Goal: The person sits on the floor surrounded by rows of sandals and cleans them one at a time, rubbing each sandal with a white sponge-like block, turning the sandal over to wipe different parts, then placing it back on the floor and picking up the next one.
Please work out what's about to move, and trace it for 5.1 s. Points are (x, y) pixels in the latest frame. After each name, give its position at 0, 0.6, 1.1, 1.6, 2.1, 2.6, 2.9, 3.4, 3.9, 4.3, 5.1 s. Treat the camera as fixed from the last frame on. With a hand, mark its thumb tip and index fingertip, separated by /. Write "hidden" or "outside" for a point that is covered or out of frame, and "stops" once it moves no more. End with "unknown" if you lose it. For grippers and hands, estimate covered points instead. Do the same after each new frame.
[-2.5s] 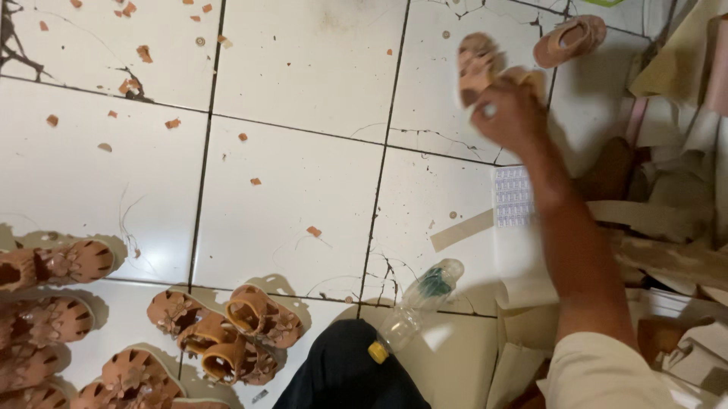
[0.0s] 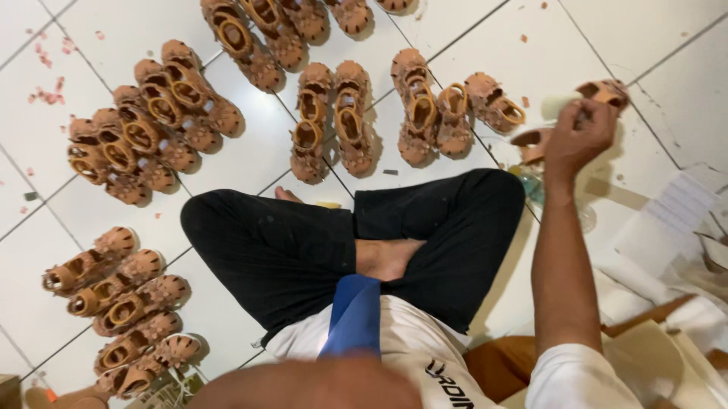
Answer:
white sponge block: (555, 108) (396, 149) (418, 184) (394, 221) (415, 208) (356, 215) (384, 212) (383, 205) (381, 234) (386, 188) (402, 230)
tan flower sandal: (532, 144) (374, 188) (351, 243) (355, 256) (369, 258) (363, 248) (350, 232) (343, 226) (359, 234) (262, 223) (268, 213)
tan flower sandal: (602, 97) (388, 156) (385, 159) (385, 159) (385, 159) (385, 159) (385, 159) (385, 159) (385, 159) (381, 154) (381, 197)
left hand: outside/(373, 392) (357, 184)/(363, 167) (326, 202)/(362, 211) (350, 218)/(375, 231) (377, 260)/(375, 241) (371, 250)/(364, 221) (359, 238)/(351, 212) (354, 228)/(348, 208) (357, 223)/(368, 216) (276, 237)/(257, 208) (368, 181)/(394, 178)
right hand: (576, 99)/(577, 102) (410, 144)/(401, 145) (429, 172)/(428, 162) (389, 227)/(386, 205) (413, 216)/(412, 194) (372, 223)/(358, 206) (395, 223)/(382, 207) (392, 212)/(386, 200) (379, 235)/(378, 226) (392, 192)/(390, 179) (412, 236)/(413, 219)

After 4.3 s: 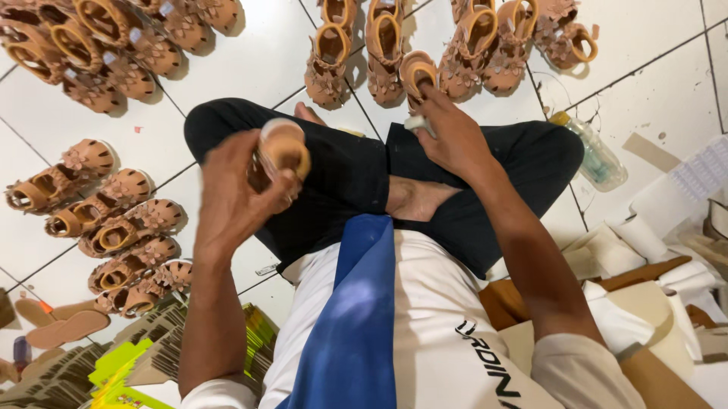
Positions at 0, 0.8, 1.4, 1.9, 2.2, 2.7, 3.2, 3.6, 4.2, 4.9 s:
white sponge block: (416, 124) (457, 191) (452, 192) (472, 158) (473, 150) (461, 162) (457, 223) (423, 231) (469, 146) (428, 160)
tan flower sandal: (420, 82) (433, 147) (406, 218) (415, 209) (420, 215) (414, 222) (407, 207) (407, 207) (400, 188) (397, 180)
left hand: (295, 177)/(271, 138) (409, 120)/(436, 117) (420, 165)/(430, 176) (430, 191)/(433, 185) (428, 195)/(434, 161) (430, 203)/(447, 162) (418, 190)/(424, 183) (420, 206)/(408, 190) (405, 186)/(405, 177) (408, 185)/(404, 170)
right hand: (423, 130)/(423, 113) (466, 199)/(475, 182) (466, 195)/(468, 181) (481, 176)/(484, 160) (501, 151)/(490, 146) (462, 168)/(471, 140) (450, 232)/(453, 212) (434, 240)/(425, 219) (472, 151)/(473, 137) (436, 168)/(442, 158)

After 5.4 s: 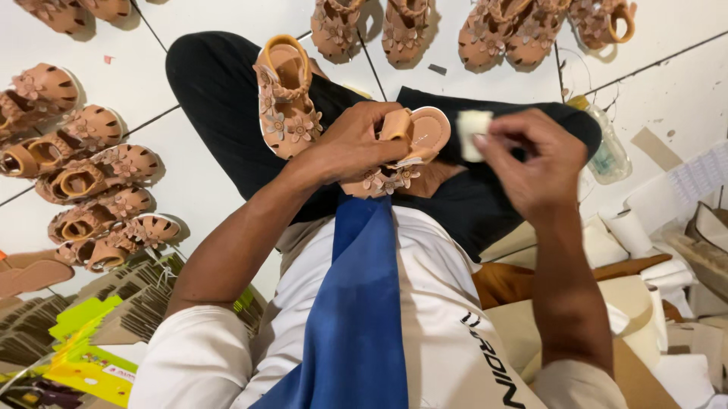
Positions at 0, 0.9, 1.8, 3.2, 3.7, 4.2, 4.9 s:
white sponge block: (473, 134) hidden hidden (447, 166) stops
tan flower sandal: (287, 98) (287, 98) (250, 64) outside hidden hidden hidden
tan flower sandal: (400, 151) (431, 138) (393, 145) outside outside stops
tan flower sandal: (603, 20) (603, 20) (603, 20) (603, 20) (603, 20) (588, 5) (527, 19)
left hand: (406, 150)/(404, 137) (415, 118)/(426, 117) (164, 40)/outside (299, 63)/(270, 34) (307, 62)/(278, 31) (300, 64)/(272, 34) (429, 75)/(429, 32)
right hand: (473, 136)/(482, 128) (442, 185)/(461, 135) (391, 181)/(403, 119) outside outside (602, 46)/(620, 41) (526, 96)/(556, 77)

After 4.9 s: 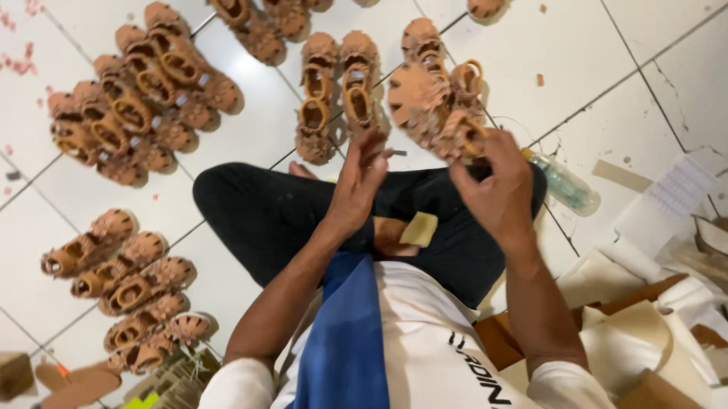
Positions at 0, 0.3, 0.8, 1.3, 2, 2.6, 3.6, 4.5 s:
white sponge block: (419, 229) (419, 229) (419, 229) (418, 219) (431, 132) (430, 121) (418, 140) (535, 96)
tan flower sandal: (437, 111) (385, 224) (374, 235) (376, 212) (406, 188) (400, 168) (402, 164) (521, 113)
left hand: (379, 162)/(376, 133) (356, 186)/(386, 185) (384, 224)/(387, 221) (378, 211)/(384, 197) (401, 187)/(421, 156) (408, 167)/(393, 155) (411, 168)/(392, 152) (375, 189)/(377, 184)
right hand: (455, 162)/(470, 144) (413, 203)/(394, 192) (386, 252)/(378, 237) (427, 220)/(430, 207) (435, 153)/(448, 116) (436, 133)/(443, 114) (441, 149)/(439, 139) (536, 95)/(536, 92)

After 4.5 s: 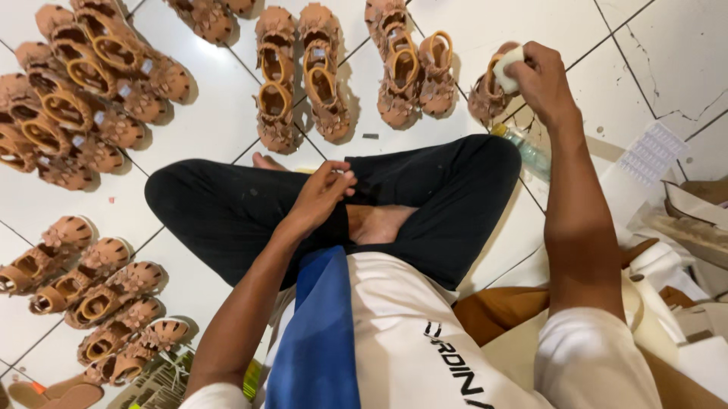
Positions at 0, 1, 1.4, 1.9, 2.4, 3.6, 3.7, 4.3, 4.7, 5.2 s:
white sponge block: (508, 68) (402, 179) (386, 220) (441, 144) (430, 156) (414, 184) (399, 187) hidden hidden hidden
tan flower sandal: (495, 86) (503, 74) (503, 74) (503, 74) (503, 74) (503, 74) (503, 74) (512, 65) (408, 169) (372, 234)
tan flower sandal: (437, 74) (368, 153) (361, 178) (370, 182) (374, 191) (373, 179) (366, 188) (358, 164) (311, 164) (288, 223)
left hand: (349, 176)/(351, 170) (352, 148)/(370, 134) (377, 177)/(376, 160) (368, 175)/(381, 164) (381, 194)/(377, 182) (349, 153)/(368, 164) (360, 166)/(367, 174) (330, 161)/(340, 143) (292, 125)/(321, 126) (303, 181)/(322, 188)
right hand: (510, 67)/(509, 63) (415, 181)/(415, 170) (399, 224)/(391, 212) (445, 153)/(452, 137) (426, 166)/(433, 135) (413, 184)/(413, 169) (402, 188)/(399, 176) (480, 88)/(490, 85) (451, 223)/(415, 199) (423, 273)/(408, 261)

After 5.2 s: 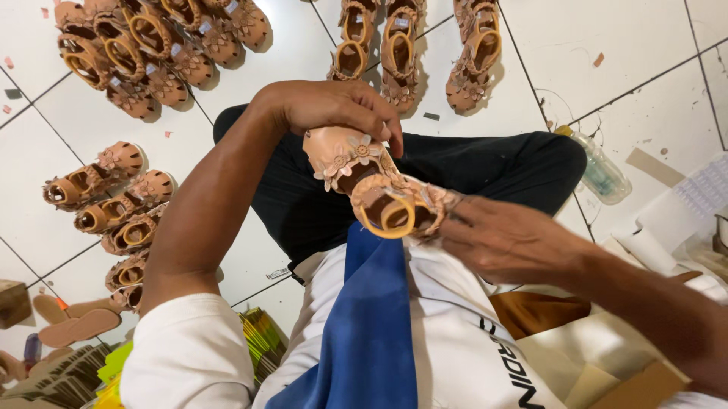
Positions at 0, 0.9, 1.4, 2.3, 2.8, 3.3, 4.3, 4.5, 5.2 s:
white sponge block: hidden (427, 210) (453, 165) (532, 56) (462, 127) (487, 169) (492, 157) (481, 161) (476, 165)
tan flower sandal: (423, 209) (392, 185) (421, 163) outside outside outside hidden hidden hidden
tan flower sandal: (357, 176) (407, 88) (453, 80) outside hidden hidden hidden hidden hidden
tan flower sandal: (473, 72) (473, 72) (473, 72) (473, 72) (450, 117) (429, 149) (437, 136) (437, 121) (427, 123)
left hand: (380, 138)/(392, 151) (376, 88)/(412, 86) (434, 93)/(435, 85) (392, 127)/(398, 126) (402, 129)/(408, 133) (409, 121)/(439, 128) (411, 115)/(441, 110) (424, 127)/(430, 98) (424, 127)/(426, 102)
right hand: (472, 254)/(459, 240) (424, 211)/(419, 197) (452, 164)/(456, 152) (524, 56)/(526, 37) (458, 114)/(463, 105) (491, 174)/(492, 156) (502, 159)/(500, 145) (487, 173)/(485, 161) (481, 176)/(480, 166)

